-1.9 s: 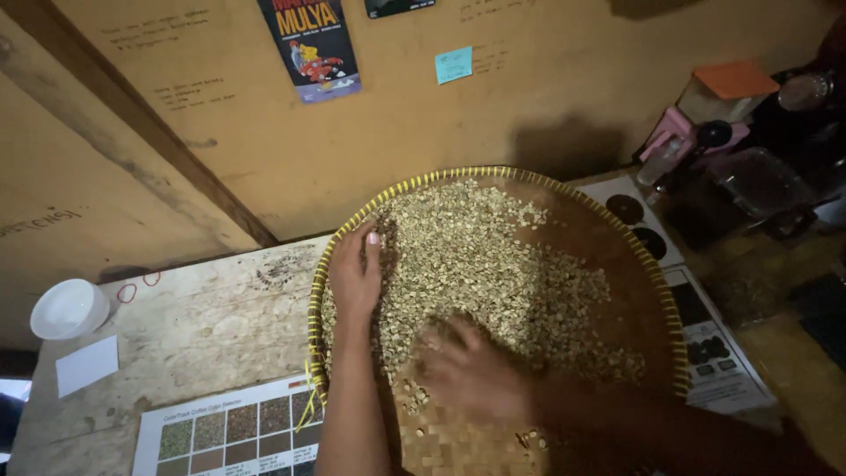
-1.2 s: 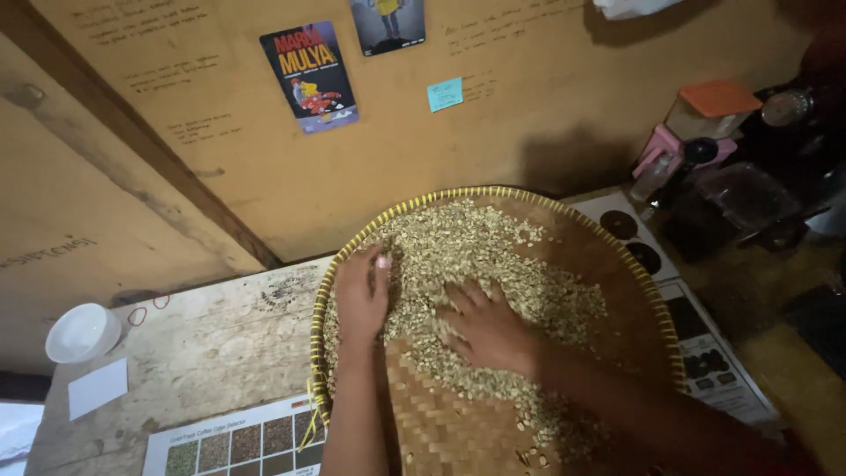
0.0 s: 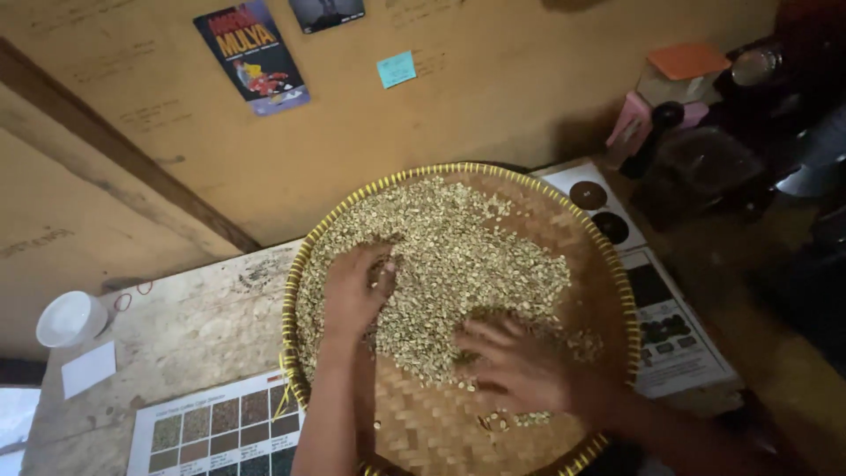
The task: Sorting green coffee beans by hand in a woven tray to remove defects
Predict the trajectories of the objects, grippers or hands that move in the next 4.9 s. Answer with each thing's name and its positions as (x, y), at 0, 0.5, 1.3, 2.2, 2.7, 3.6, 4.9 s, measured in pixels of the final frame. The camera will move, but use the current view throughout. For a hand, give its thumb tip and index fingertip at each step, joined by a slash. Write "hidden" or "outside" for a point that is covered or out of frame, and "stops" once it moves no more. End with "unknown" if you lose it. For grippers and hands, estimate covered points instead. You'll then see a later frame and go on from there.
left hand: (392, 267)/(392, 252) (344, 259)/(339, 250) (329, 253)/(329, 239) (434, 303)/(437, 285) (399, 268)/(395, 256) (392, 261)/(387, 246) (371, 282)/(379, 285)
right hand: (478, 386)/(458, 364) (422, 450)/(387, 419) (438, 323)/(433, 303) (488, 299)/(486, 289) (460, 326)/(454, 326) (425, 342)/(432, 349) (544, 339)/(534, 333)

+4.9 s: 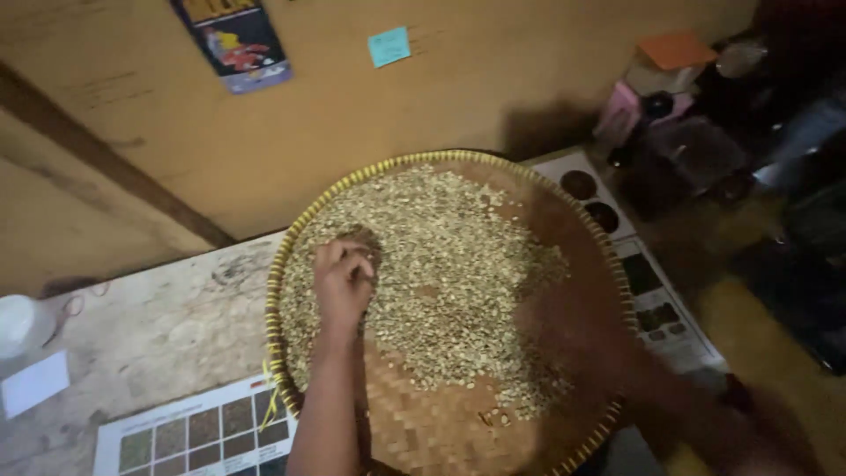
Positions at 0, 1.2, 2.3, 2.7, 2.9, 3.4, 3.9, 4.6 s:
pile of green coffee beans: (436, 280) (433, 260) (452, 275) (443, 270) (444, 268) (448, 261) (434, 265) (428, 278)
left hand: (360, 272)/(370, 275) (341, 240)/(340, 224) (345, 243)/(344, 228) (329, 242)/(327, 230) (326, 242)/(325, 231) (291, 239)/(284, 228) (344, 240)/(334, 223) (497, 305)/(498, 283)
right hand: (546, 327)/(534, 321) (387, 357)/(394, 353) (732, 253)/(721, 220) (439, 429)/(412, 414) (438, 410)/(400, 376) (344, 369)/(331, 341) (424, 322)/(416, 288) (504, 253)/(503, 231)

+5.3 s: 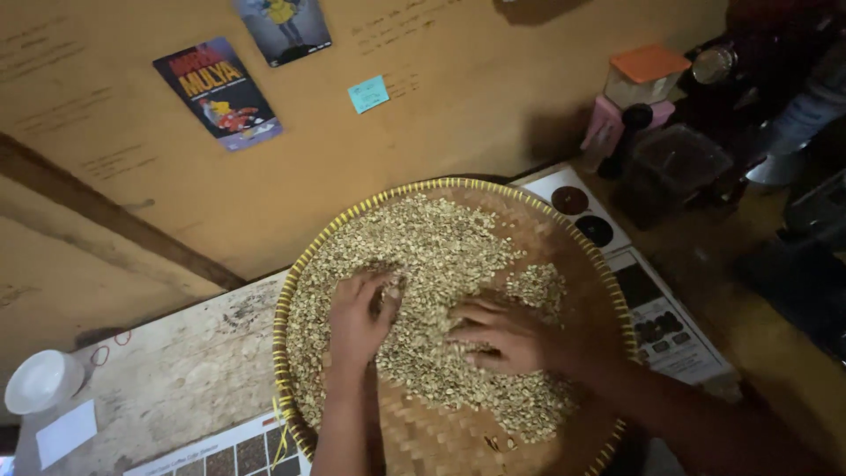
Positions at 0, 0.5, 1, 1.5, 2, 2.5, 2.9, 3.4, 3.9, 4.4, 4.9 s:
pile of green coffee beans: (430, 307) (428, 317) (426, 315) (435, 325) (431, 324) (433, 321) (430, 320) (439, 323) (440, 312) (448, 303) (448, 303)
left hand: (394, 294)/(392, 278) (362, 278)/(356, 263) (353, 273)/(350, 259) (370, 281)/(364, 261) (386, 286)/(374, 264) (385, 282)/(375, 264) (383, 281)/(373, 261) (382, 288)/(374, 265) (374, 288)/(367, 265) (338, 278)/(333, 261) (312, 279)/(306, 260)
right hand: (465, 350)/(446, 328) (415, 258)/(414, 233) (449, 373)/(433, 359) (495, 344)/(477, 325) (478, 347)/(470, 339) (453, 340)/(452, 338) (460, 332)/(463, 332) (736, 275)/(716, 252) (477, 430)/(451, 401) (408, 467)/(370, 434) (396, 448)/(372, 431)

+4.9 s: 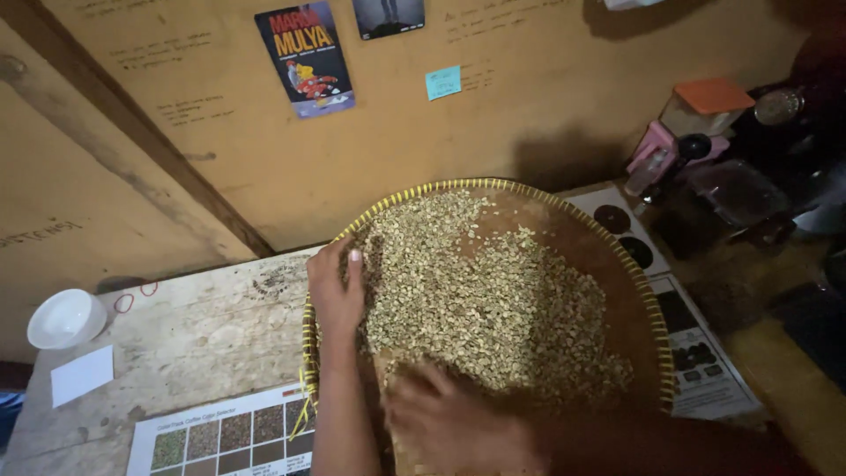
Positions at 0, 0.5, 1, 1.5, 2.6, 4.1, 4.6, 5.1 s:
pile of green coffee beans: (476, 301) (486, 292) (479, 303) (470, 315) (458, 314) (472, 328) (463, 330) (461, 325)
left hand: (353, 256)/(349, 237) (334, 257)/(330, 244) (370, 260)/(360, 242) (452, 288)/(441, 261) (372, 254)/(369, 240) (382, 262)/(379, 247) (522, 332)/(527, 300) (435, 289)/(440, 273)
right hand: (415, 436)/(392, 416) (358, 348)/(356, 330) (463, 325)/(450, 298) (511, 312)/(515, 278) (474, 263)/(469, 240) (488, 390)/(466, 359) (530, 302)/(522, 286) (512, 331)/(511, 302)

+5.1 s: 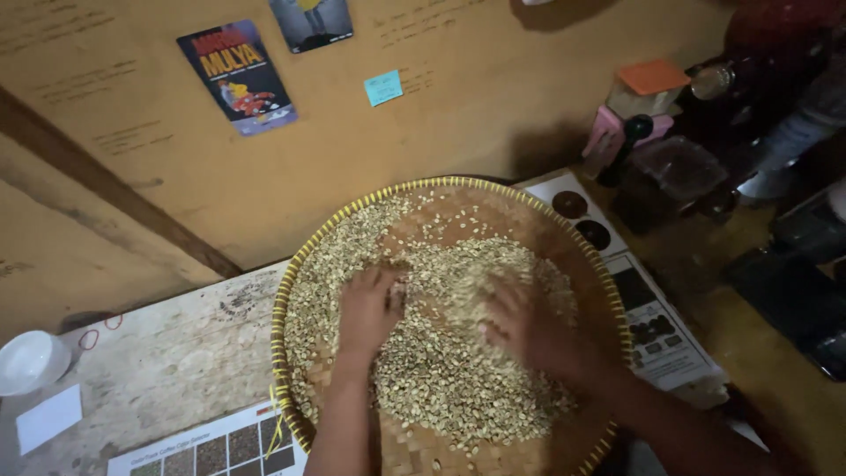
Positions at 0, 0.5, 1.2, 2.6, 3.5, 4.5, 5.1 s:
left hand: (401, 291)/(405, 275) (380, 278)/(382, 262) (365, 278)/(366, 260) (311, 269)/(305, 255) (352, 272)/(347, 256) (404, 294)/(412, 278) (451, 304)/(446, 283)
right hand: (477, 324)/(474, 296) (489, 304)/(491, 276) (456, 377)/(440, 350) (358, 326)/(358, 294) (453, 364)/(437, 340) (472, 321)/(460, 304) (470, 330)/(463, 320)

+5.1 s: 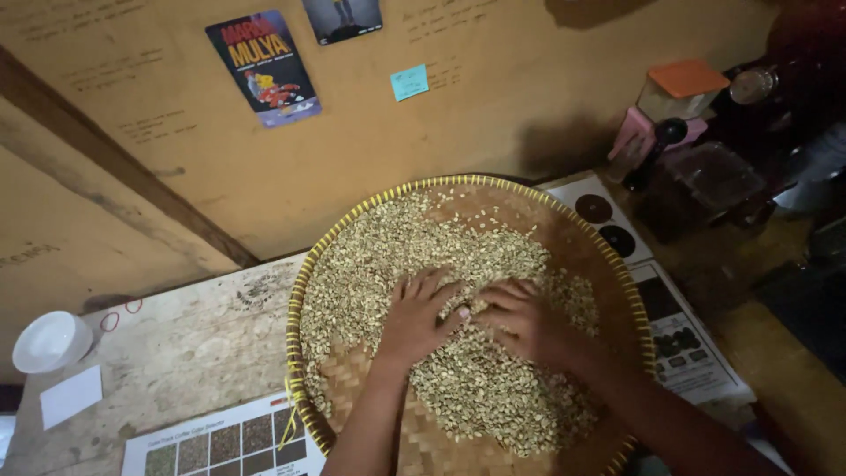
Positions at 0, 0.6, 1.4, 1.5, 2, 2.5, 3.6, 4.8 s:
pile of green coffee beans: (452, 317) (449, 318) (449, 316) (448, 316) (447, 316) (451, 315) (463, 292) (457, 311)
left hand: (467, 305)/(462, 283) (385, 273)/(392, 257) (369, 268)/(371, 250) (370, 268)/(371, 250) (371, 266)/(372, 248) (370, 266)/(371, 249) (298, 262)/(287, 250) (438, 304)/(452, 279)
right hand: (485, 332)/(478, 321) (470, 348)/(463, 334) (465, 337)/(462, 335) (455, 352)/(455, 344) (470, 378)/(472, 375) (473, 382)/(468, 384) (353, 380)/(336, 349) (490, 289)/(482, 261)

